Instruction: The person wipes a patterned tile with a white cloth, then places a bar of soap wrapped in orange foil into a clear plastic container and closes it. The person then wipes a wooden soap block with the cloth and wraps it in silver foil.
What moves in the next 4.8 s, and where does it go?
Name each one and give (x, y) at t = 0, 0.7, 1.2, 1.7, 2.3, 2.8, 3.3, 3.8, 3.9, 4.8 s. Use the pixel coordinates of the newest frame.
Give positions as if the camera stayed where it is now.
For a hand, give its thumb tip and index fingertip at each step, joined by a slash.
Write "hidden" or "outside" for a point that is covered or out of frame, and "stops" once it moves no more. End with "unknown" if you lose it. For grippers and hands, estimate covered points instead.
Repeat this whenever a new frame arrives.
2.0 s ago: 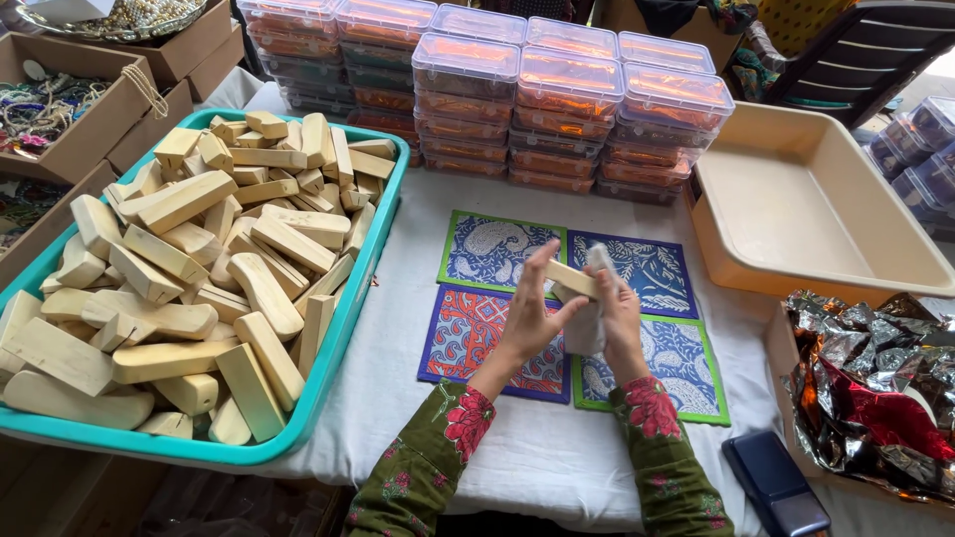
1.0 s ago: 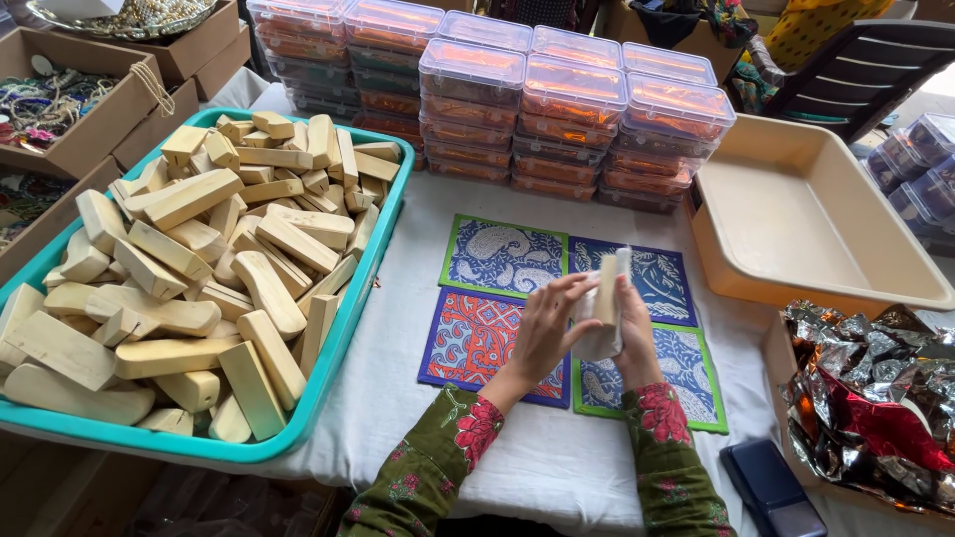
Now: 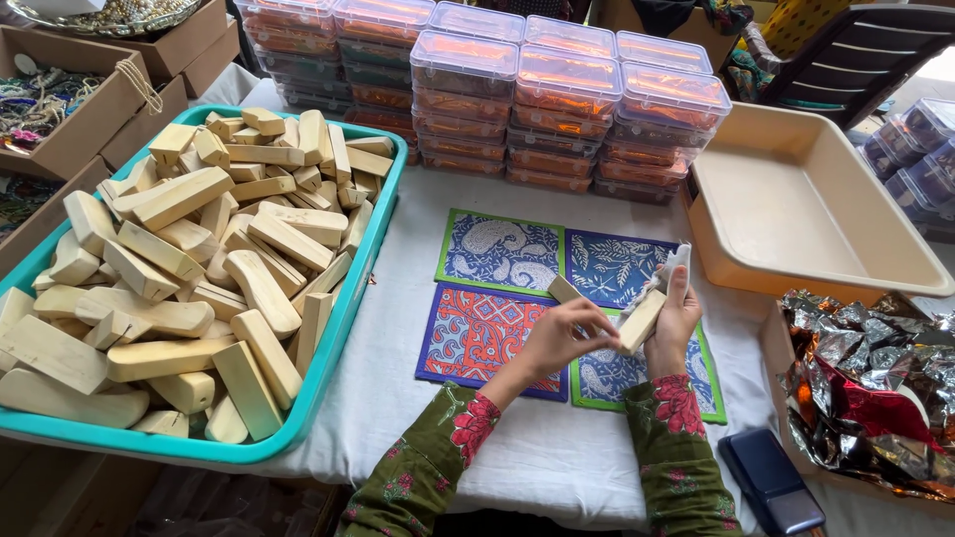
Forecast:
white cloth: (670, 277) (591, 308) (635, 275) (602, 309) (637, 286) (645, 282) (618, 286) (624, 289) (624, 276) (602, 305)
pale wooden block: (640, 321) (567, 272) (624, 304) (587, 283) (621, 303) (625, 312) (623, 259) (582, 271) (604, 300) (585, 282)
pale wooden block: (566, 292) (565, 317) (567, 315) (569, 313) (575, 291) (573, 306) (574, 298) (567, 286) (565, 283) (555, 294)
left hand: (616, 345)/(617, 332) (579, 291)/(552, 241) (619, 340)/(605, 284) (577, 287)/(565, 248) (599, 321)/(601, 306) (608, 346)/(590, 273) (576, 319)/(565, 265) (576, 293)/(555, 259) (604, 315)/(589, 280) (580, 285)/(565, 248)
right hand: (681, 267)/(659, 266) (598, 280)/(585, 271) (656, 270)/(631, 264) (611, 275)/(597, 272) (650, 267)/(641, 269) (669, 275)/(640, 268) (636, 269)/(633, 255) (674, 272)/(643, 252) (660, 274)/(631, 257) (614, 276)/(596, 275)

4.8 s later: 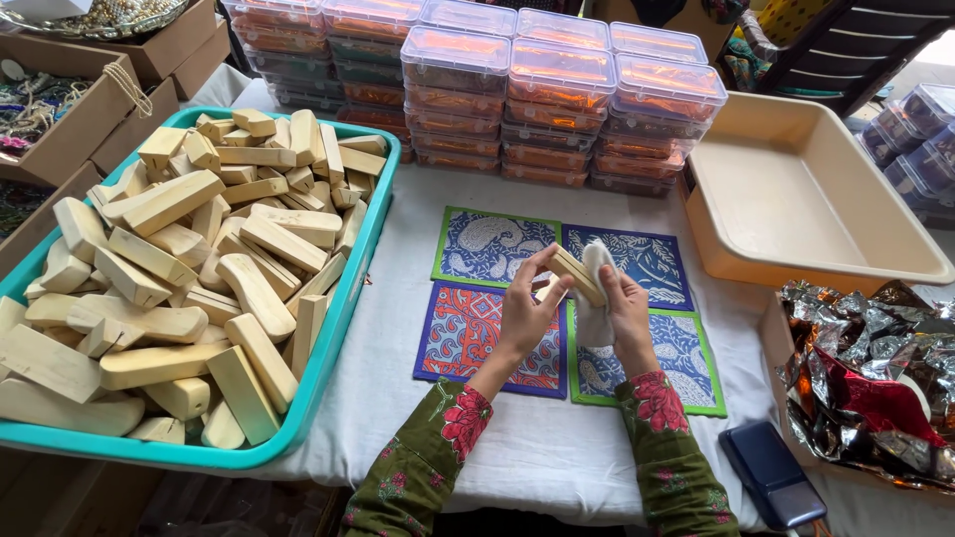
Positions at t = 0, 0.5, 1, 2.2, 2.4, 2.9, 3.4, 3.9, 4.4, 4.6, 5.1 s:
white cloth: (594, 298) (637, 272) (585, 303) (614, 270) (590, 285) (583, 295) (656, 272) (721, 283) stops
pale wooden block: (576, 276) (623, 307) (580, 268) (614, 306) (582, 284) (565, 275) (539, 268) (520, 258) (518, 257) (518, 260) (521, 273)
pale wooden block: (546, 289) (554, 278) (553, 285) (539, 287) (541, 289) (545, 292) (541, 305) (541, 293) (541, 292) (544, 292) (584, 264)
left hand: (571, 280)/(555, 243) (606, 338)/(602, 297) (585, 311)/(548, 250) (607, 335)/(609, 293) (589, 314)/(568, 259) (575, 291)/(540, 248) (559, 277)/(529, 249) (540, 264)/(510, 242) (538, 264)/(509, 242) (535, 263)/(506, 242) (529, 263)/(511, 252)
right hand: (605, 270)/(587, 269) (655, 265)/(634, 258) (598, 270)/(582, 262) (633, 268)/(629, 251) (604, 270)/(593, 254) (596, 272)/(577, 269) (679, 268)/(682, 264) (679, 291)/(700, 281) (659, 275)/(676, 256) (563, 291)/(574, 270) (582, 284)/(595, 258)

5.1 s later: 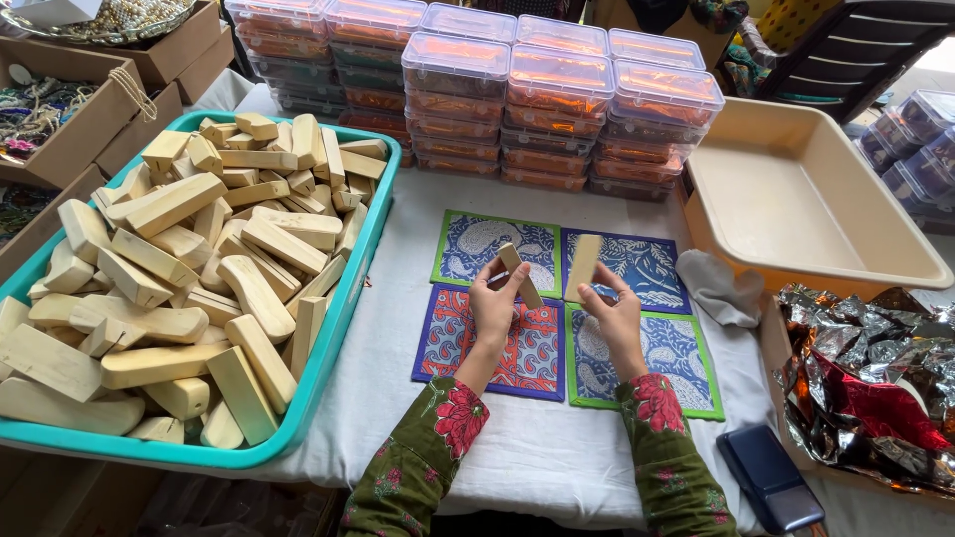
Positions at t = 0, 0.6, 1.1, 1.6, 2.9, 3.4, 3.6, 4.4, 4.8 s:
pale wooden block: (519, 276) (536, 285) (545, 289) (548, 290) (569, 299) stops
pale wooden block: (582, 267) (552, 284) (560, 289) (563, 290) (569, 308) stops
left hand: (527, 266)/(510, 255) (548, 279)/(535, 259) (556, 287)/(531, 255) (558, 288)/(530, 255) (543, 319)/(544, 288) (542, 319)/(543, 290) (542, 320)/(542, 293) (551, 321)/(545, 270) (557, 294)/(545, 265)
right hand: (580, 286)/(593, 262) (557, 307)/(564, 270) (562, 307)/(567, 270) (564, 304)/(569, 268) (584, 326)/(582, 290) (584, 326)/(583, 291) (585, 326)/(583, 291) (583, 319)/(585, 284) (769, 271)/(784, 251)

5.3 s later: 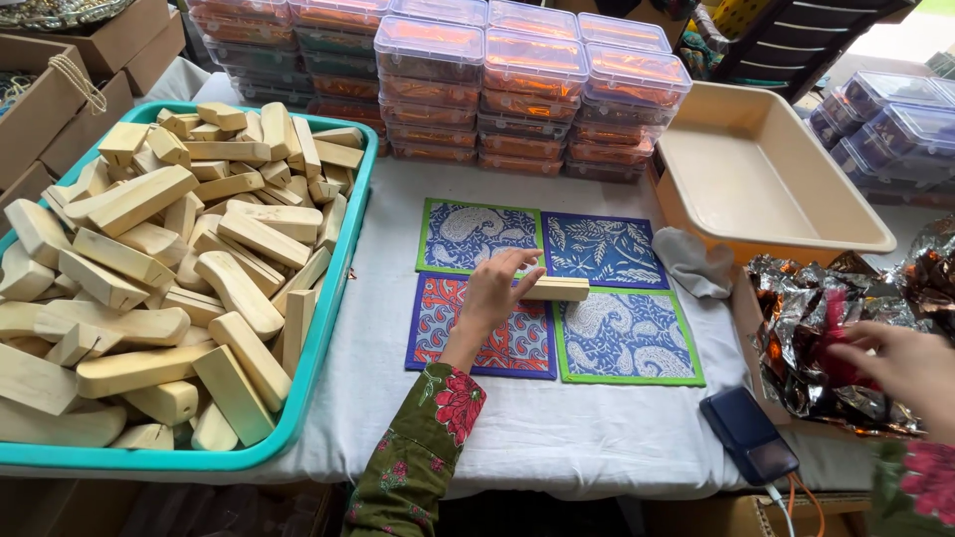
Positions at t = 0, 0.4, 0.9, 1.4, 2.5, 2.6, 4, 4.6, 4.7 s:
pale wooden block: (554, 282) (554, 282) (556, 280) (557, 282) (557, 282) (557, 283) (553, 284) (620, 238) (592, 247)
pale wooden block: (554, 292) (554, 292) (556, 290) (557, 292) (557, 292) (557, 293) (553, 295) (609, 242) (581, 250)
silver foil sheet with copper back: hidden hidden hidden hidden (896, 277) (902, 244) (487, 193) (535, 256) (536, 261)
red foil sheet: (845, 346) (856, 347) (819, 353) hidden (863, 365) stops
left hand: (543, 271)/(539, 252) (539, 268)/(540, 251) (539, 270)/(542, 253) (537, 268)/(539, 255) (539, 271)/(539, 258) (539, 271)/(539, 256) (524, 251)/(522, 231) (588, 334)/(571, 298) (595, 346)/(575, 300)
right hand: (839, 350)/(856, 341) (863, 329)/(873, 318) (809, 342)/(816, 352) (886, 296)/(882, 278) (932, 248)/(931, 248) (941, 236)/(946, 226) (554, 307)/(552, 275) (601, 256)/(620, 234) (581, 267)/(591, 243)

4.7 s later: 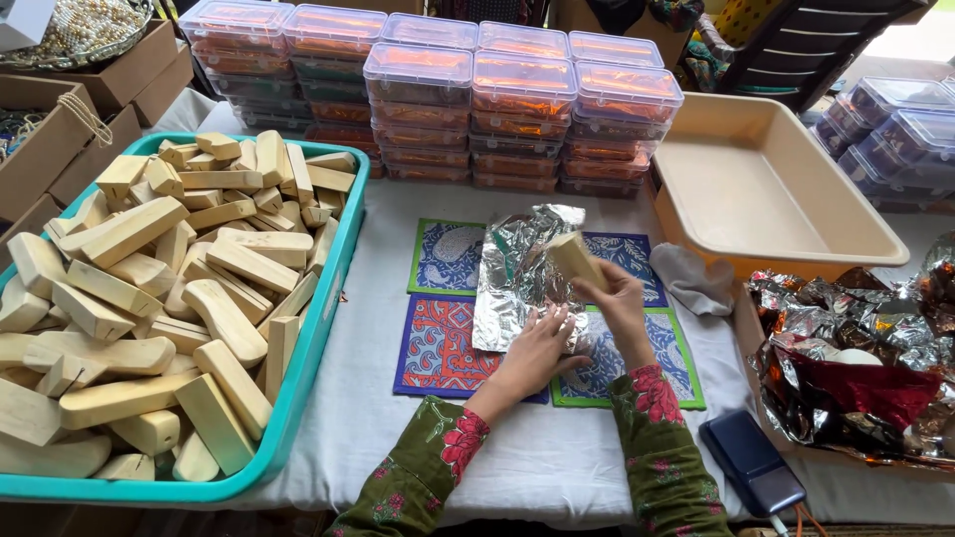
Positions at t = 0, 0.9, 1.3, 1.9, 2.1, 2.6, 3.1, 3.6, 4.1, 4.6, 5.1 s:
pale wooden block: (583, 263) (557, 303) (557, 301) (551, 299) (549, 304) (549, 305) (554, 302) (555, 300) (553, 298) hidden hidden
pale wooden block: (573, 265) (552, 315) (554, 313) (551, 313) (549, 317) (549, 319) (557, 316) (555, 307) (553, 304) hidden hidden
silver foil sheet with copper back: (528, 277) (540, 281) (541, 281) (541, 281) (541, 281) (541, 281) (540, 274) (546, 267) stops
left hand: (589, 363)/(570, 316) (543, 344)/(517, 264) (537, 331)/(542, 291) (534, 327)/(534, 280) (532, 332)/(533, 287) (545, 346)/(536, 280) (551, 345)/(546, 337) (555, 333)/(548, 300) (537, 330)/(537, 301) (546, 317)/(539, 285) (542, 330)/(546, 305)
right hand: (573, 283)/(583, 258) (556, 322)/(561, 299) (552, 322)/(554, 293) (559, 329)/(559, 294) (562, 331)/(559, 295) (564, 334)/(559, 298) (565, 331)/(560, 296) (566, 332)/(560, 294) (565, 327)/(558, 294) stops

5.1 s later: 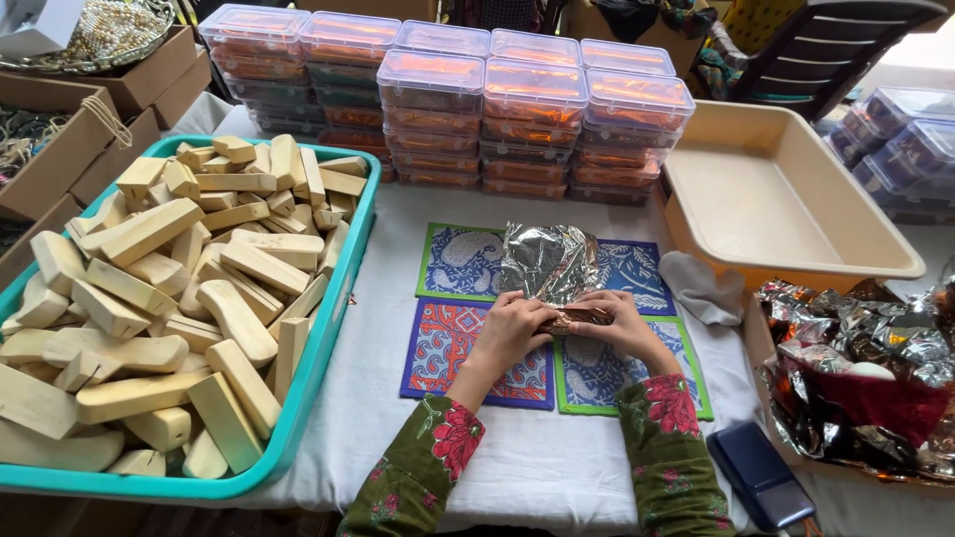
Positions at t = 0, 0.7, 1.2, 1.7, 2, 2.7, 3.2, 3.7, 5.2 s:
silver foil sheet with copper back: (555, 276) (556, 275) (554, 273) (550, 288) (549, 290) (545, 295) (545, 299) (551, 300) (550, 309)
left hand: (551, 338)/(556, 313) (552, 335)/(556, 309) (554, 327)/(555, 299) (554, 339)/(551, 309) (552, 340)/(549, 312) (553, 333)/(536, 311) (494, 301)/(484, 287) (548, 342)/(550, 306) (550, 336)/(533, 320)
right hand: (574, 332)/(571, 308) (590, 293)/(592, 280) (568, 333)/(564, 300) (569, 339)/(561, 311) (565, 341)/(560, 316) (566, 339)/(568, 313) (567, 336)/(568, 311) (566, 335)/(570, 315) (562, 338)/(562, 318)

